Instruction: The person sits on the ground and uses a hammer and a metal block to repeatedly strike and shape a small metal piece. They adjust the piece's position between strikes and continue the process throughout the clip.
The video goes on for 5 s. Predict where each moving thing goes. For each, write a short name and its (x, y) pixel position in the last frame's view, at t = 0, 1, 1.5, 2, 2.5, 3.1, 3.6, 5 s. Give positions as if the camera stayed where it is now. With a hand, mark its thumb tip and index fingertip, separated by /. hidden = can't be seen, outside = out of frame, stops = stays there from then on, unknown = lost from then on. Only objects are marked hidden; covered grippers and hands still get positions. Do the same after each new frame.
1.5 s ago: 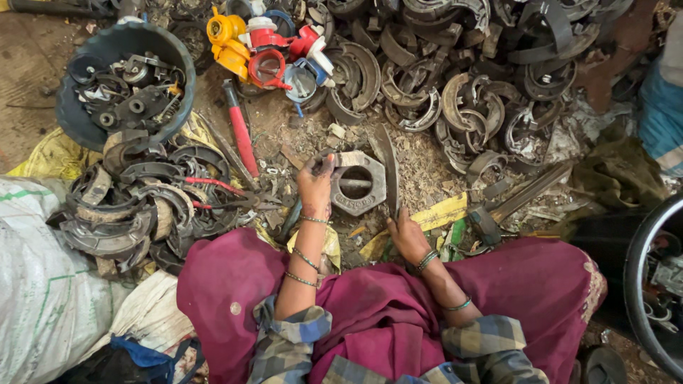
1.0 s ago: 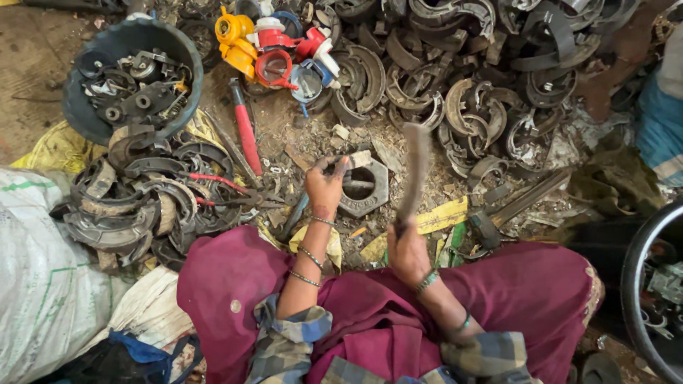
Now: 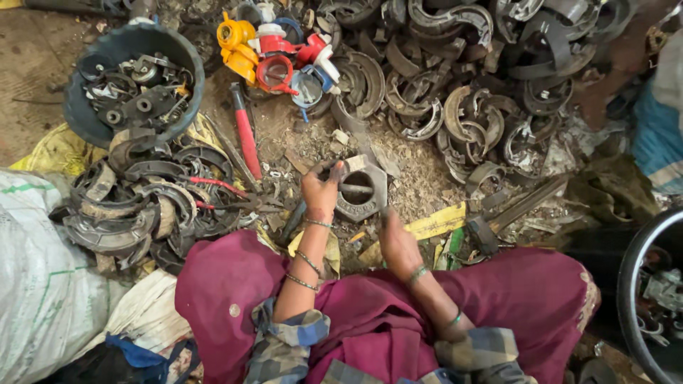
curved machete-like blade: (377, 179) (383, 185) (378, 178) (374, 169) (385, 174) (396, 144) (401, 114) (396, 174)
right hand: (389, 226)/(397, 212) (389, 226)/(399, 212) (382, 225)/(393, 210) (380, 220)/(390, 209) (384, 218)/(396, 203) (395, 217)/(408, 198) (391, 200)/(403, 187) (389, 218)/(399, 209)

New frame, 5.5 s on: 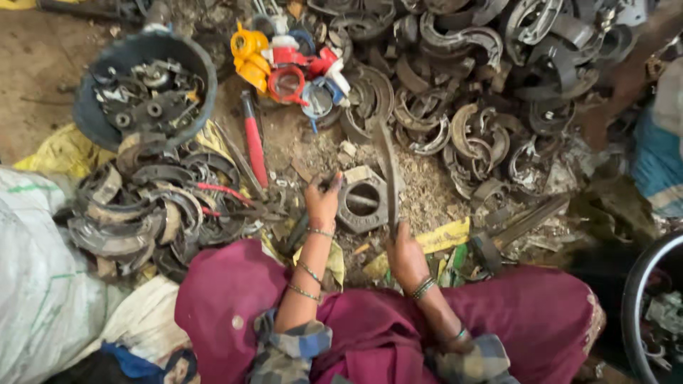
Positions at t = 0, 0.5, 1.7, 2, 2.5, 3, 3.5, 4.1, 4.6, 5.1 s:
small curved metal brake shoe: (345, 176) (348, 174) (350, 177) (347, 169) (347, 171) (335, 166) (363, 188) (360, 200) (376, 193) (372, 197)
curved machete-like blade: (391, 177) (378, 175) (472, 188) (404, 143) (404, 154) (386, 170) (398, 201) (395, 204) (412, 177) (411, 182)
left hand: (339, 166)/(333, 168) (342, 168)/(338, 168) (348, 173)/(342, 177) (349, 174)/(343, 176) (344, 172)/(338, 176) (333, 170)/(331, 171) (359, 203)/(351, 192) (356, 221)/(353, 208) (372, 225)/(370, 215) (376, 224)/(372, 218)
right hand: (386, 225)/(397, 214) (385, 232)/(395, 222) (401, 218)/(410, 213) (396, 223)/(410, 209) (395, 226)/(404, 221) (389, 239)/(401, 228) (389, 246)/(400, 241) (388, 248)/(398, 237) (396, 243)/(409, 227) (399, 242)/(409, 229)

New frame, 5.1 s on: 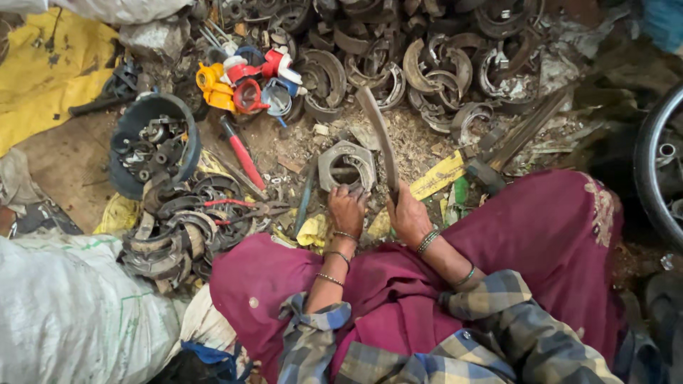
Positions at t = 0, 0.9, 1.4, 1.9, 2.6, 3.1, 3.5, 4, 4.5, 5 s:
small curved metal brake shoe: (355, 171) (354, 174) (354, 167) (358, 175) (349, 181) (345, 178) (350, 183) (352, 185) stops
curved machete-like blade: (384, 144) (387, 143) (384, 147) (373, 162) (355, 168) (369, 172) (347, 167) (347, 165) (348, 164) (368, 158)
left hand: (367, 194)/(363, 189) (362, 186)/(347, 179) (349, 181)/(341, 167) (354, 186)/(346, 168) (353, 193)/(345, 179) (349, 195)/(341, 178) (353, 194)/(343, 181) (354, 194)/(343, 184) (356, 197)/(351, 186) (358, 199)/(357, 184)

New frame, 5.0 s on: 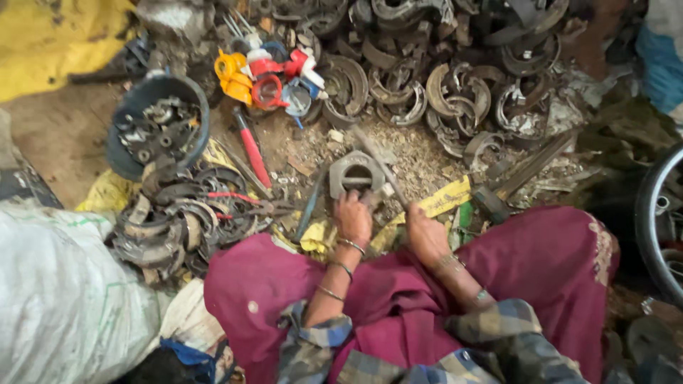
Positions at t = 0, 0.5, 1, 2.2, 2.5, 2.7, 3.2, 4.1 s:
small curved metal brake shoe: (363, 195) (369, 190) (373, 186) (341, 189) (355, 176) (358, 179) (363, 174) (351, 165)
curved machete-like blade: (383, 167) (389, 171) (401, 172) (408, 177) (409, 178) (409, 177) (407, 177) (383, 170)
left hand: (367, 206)/(367, 192) (367, 202)/(360, 188) (380, 193)/(368, 176) (326, 179)/(333, 173) (349, 176)/(336, 160) (357, 181)/(343, 165) (355, 178)/(350, 171) (345, 173)/(345, 170)
right hand: (405, 216)/(411, 209) (412, 217)/(415, 210) (407, 222)/(416, 214) (402, 223)/(414, 217) (403, 223)/(415, 216) (403, 223)/(415, 216) (403, 222)/(408, 214) (395, 219)/(402, 196)

